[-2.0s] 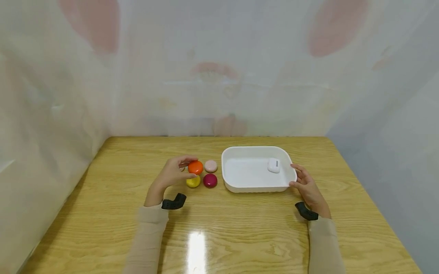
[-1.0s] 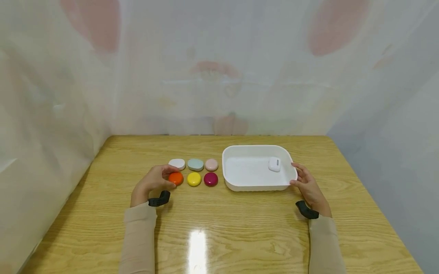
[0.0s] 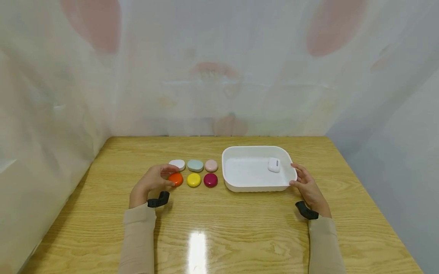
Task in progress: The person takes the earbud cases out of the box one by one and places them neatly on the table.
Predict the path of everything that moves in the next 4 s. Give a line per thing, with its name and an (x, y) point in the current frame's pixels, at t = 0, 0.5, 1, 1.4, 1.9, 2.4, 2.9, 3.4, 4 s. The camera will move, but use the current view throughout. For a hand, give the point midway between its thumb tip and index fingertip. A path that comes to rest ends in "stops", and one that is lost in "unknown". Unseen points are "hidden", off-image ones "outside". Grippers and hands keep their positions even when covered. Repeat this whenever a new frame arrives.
left hand: (175, 178) (206, 164) (248, 167) (269, 164) (277, 161) (277, 164) (275, 166) (281, 165) (272, 164)

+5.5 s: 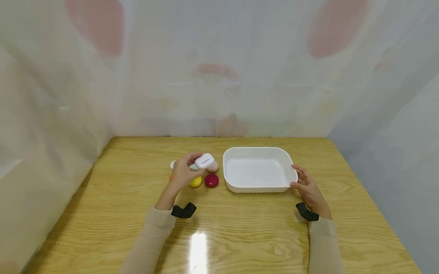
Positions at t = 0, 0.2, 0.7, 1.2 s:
white square earbud case with dark marking: (204, 161) (193, 162) (167, 166) (160, 172)
left hand: (201, 163) (190, 163) (164, 168) (157, 174)

